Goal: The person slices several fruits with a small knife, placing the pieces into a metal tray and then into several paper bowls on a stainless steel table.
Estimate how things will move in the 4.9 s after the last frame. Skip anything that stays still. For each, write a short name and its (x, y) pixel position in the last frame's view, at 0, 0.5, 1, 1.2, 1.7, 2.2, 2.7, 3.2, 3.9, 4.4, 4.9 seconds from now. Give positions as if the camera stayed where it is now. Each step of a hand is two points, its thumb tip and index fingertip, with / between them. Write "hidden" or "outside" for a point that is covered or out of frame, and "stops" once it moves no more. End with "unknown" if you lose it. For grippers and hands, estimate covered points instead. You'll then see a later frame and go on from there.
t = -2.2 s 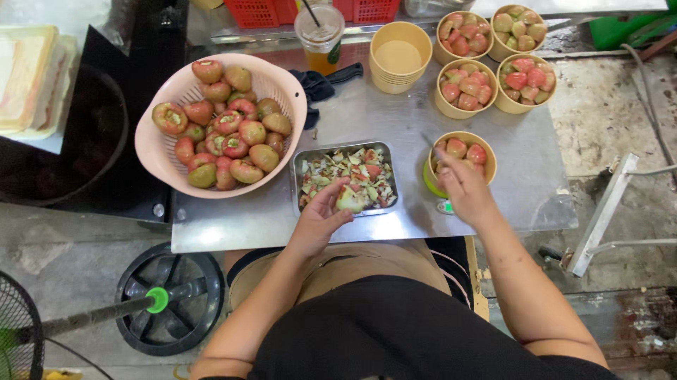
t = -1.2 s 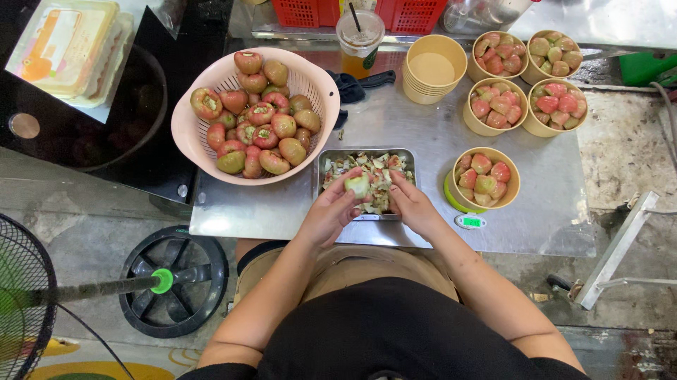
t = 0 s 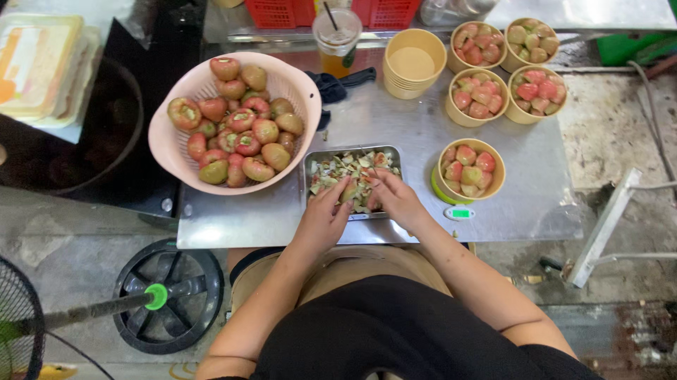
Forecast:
small knife with yellow handle: (378, 182) (502, 174) (472, 182) (438, 229) (415, 206) (382, 161) (417, 189) (362, 213) (353, 213) (368, 210) (376, 209)
small rose apple wedge: (348, 193) (486, 176) (467, 175) stops
green rose apple wedge: hidden hidden hidden hidden hidden hidden hidden hidden hidden (362, 192) (321, 206)
left hand: (349, 207)/(347, 181) (366, 215)/(362, 182) (355, 211)/(353, 183) (334, 209)/(330, 186) (307, 213)/(304, 195) (313, 219)/(312, 205) (333, 207)/(329, 184) (325, 183)/(335, 171) (337, 203)/(345, 179) (330, 203)/(344, 186) (341, 203)/(343, 180)
right hand: (375, 183)/(367, 174) (485, 189)/(493, 170) (462, 195)/(472, 186) (437, 241)/(445, 230) (406, 217)/(409, 207) (378, 174)/(375, 165) (402, 186)/(403, 178) (362, 208)/(349, 182) (349, 211)/(346, 184) (366, 204)/(357, 194) (377, 202)/(356, 209)

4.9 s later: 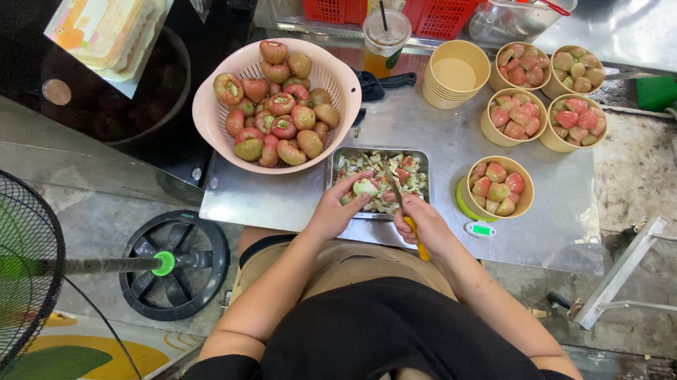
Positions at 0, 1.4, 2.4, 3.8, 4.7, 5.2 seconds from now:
small knife with yellow handle: (402, 208) (369, 195) (394, 179) (499, 185) (493, 184) (380, 201)
green rose apple half: (365, 189) (355, 191) (355, 190) (497, 184) (488, 201) (488, 201)
green rose apple wedge: (348, 197) hidden (339, 200) (374, 209) (364, 204) (361, 187)
left hand: (370, 197)/(373, 175) (365, 200)/(369, 180) (361, 203)/(365, 184) (389, 214)/(390, 194) (366, 215)/(371, 192) (358, 194)/(365, 163)
right hand: (405, 201)/(381, 205) (383, 208)/(373, 179) (396, 176)/(396, 196) (488, 201)/(501, 202) (490, 197)/(496, 191) (394, 217)/(386, 185)

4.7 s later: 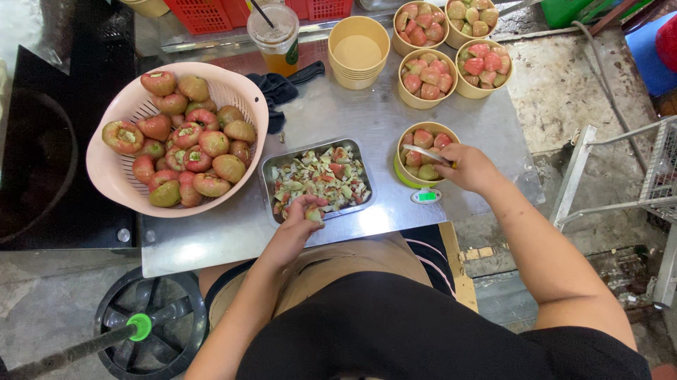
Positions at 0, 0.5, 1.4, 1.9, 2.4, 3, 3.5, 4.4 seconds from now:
small knife with yellow handle: (436, 157) (326, 207) (312, 205) (305, 204) (340, 189) (336, 170) (438, 141) (377, 205)
green rose apple wedge: (313, 214) (293, 203) (279, 198) (284, 207) (293, 208) (296, 205) (431, 166) (424, 172)
left hand: (319, 223)/(319, 200) (300, 207)/(302, 174) (281, 194)/(288, 175) (307, 207)/(310, 186) (306, 210)/(313, 190) (308, 211)/(304, 187) (323, 219)/(304, 184) (334, 232)/(324, 233)
right hand: (436, 170)/(440, 164) (344, 219)/(328, 190) (341, 183)/(332, 171) (321, 215)/(302, 190) (339, 181)/(328, 177) (329, 172)/(322, 169) (423, 164)/(430, 157) (370, 212)/(369, 202)

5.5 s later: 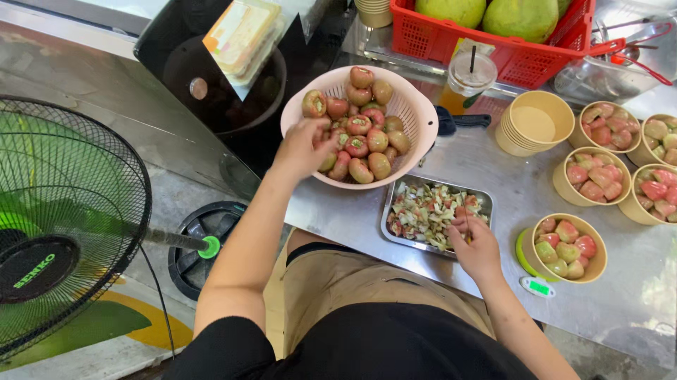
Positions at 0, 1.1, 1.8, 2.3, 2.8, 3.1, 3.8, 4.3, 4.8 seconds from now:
small knife with yellow handle: (467, 227) (461, 263) (459, 277) (436, 260) (420, 240) (416, 241) (436, 237) (409, 244) (409, 242)
red rose apple: (362, 77) (361, 77) (399, 114) (422, 207) (414, 212) (417, 213) (393, 210) (399, 225) (404, 225)
left hand: (333, 144)/(325, 123) (363, 72)/(350, 74) (394, 97)/(405, 109) (421, 205)/(430, 198) (422, 218)/(412, 195) (420, 209)/(424, 206) (392, 201)/(400, 196) (400, 242)/(406, 216) (416, 226)/(422, 225)
right hand: (451, 229)/(454, 229) (465, 273)/(452, 258) (462, 261)/(449, 237) (435, 243)/(436, 206) (421, 237)/(428, 209) (420, 236)/(426, 210) (440, 227)/(434, 218) (414, 245)/(410, 211) (407, 238)/(407, 214)

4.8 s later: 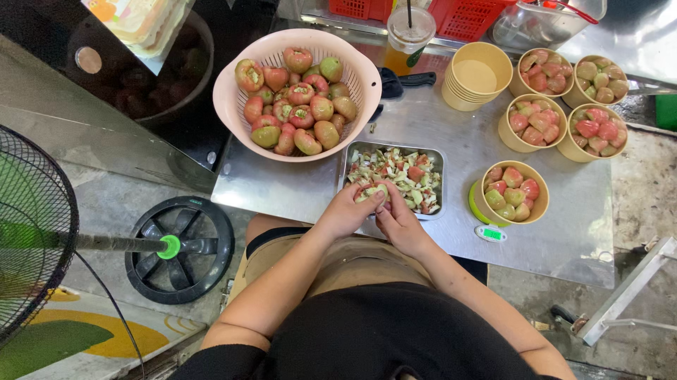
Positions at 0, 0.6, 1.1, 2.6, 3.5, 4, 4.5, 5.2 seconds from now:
small knife with yellow handle: (379, 211) (400, 231) (402, 210) (385, 199) (403, 201) (412, 194) (567, 190) (414, 217)
red rose apple: (371, 194) (378, 201) (374, 188) (368, 189) (371, 200) (384, 201) (376, 208) (390, 199)
left hand: (384, 195)/(389, 193) (387, 201)/(393, 195) (380, 196)/(387, 175) (377, 197)/(382, 178) (370, 208)/(383, 197) (380, 213)/(390, 186) (380, 219)/(381, 198) (390, 210)/(390, 179)
right hand: (376, 207)/(374, 184) (396, 212)/(384, 196) (403, 194)/(389, 208) (398, 215)/(394, 181) (406, 188)/(391, 182) (396, 191)/(395, 177) (534, 192)/(541, 193) (434, 216)/(431, 189)

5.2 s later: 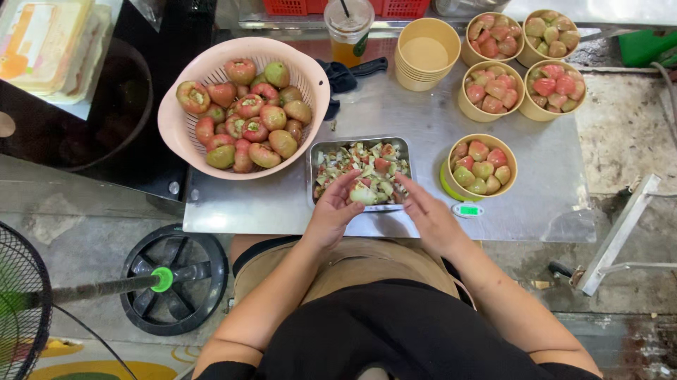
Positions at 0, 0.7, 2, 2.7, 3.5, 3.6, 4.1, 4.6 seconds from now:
small knife with yellow handle: (389, 208) (381, 203) (369, 192) (392, 182) (472, 136) (467, 139) (410, 183) (378, 214)
red rose apple: (362, 194) (348, 187) (354, 198) (359, 195) (350, 202) (350, 201) (352, 199) (355, 183)
left hand: (363, 205)/(359, 174) (346, 195)/(346, 171) (354, 205)/(362, 189) (357, 209)/(353, 175) (361, 210)/(356, 180) (358, 209)/(354, 183) (353, 207)/(348, 192) (345, 185)/(355, 173)
right hand: (408, 204)/(402, 177) (380, 193)/(366, 178) (370, 196)/(359, 187) (376, 180)/(373, 169) (460, 155)/(465, 147) (459, 159)/(464, 149) (401, 193)/(403, 181) (375, 207)/(366, 176)

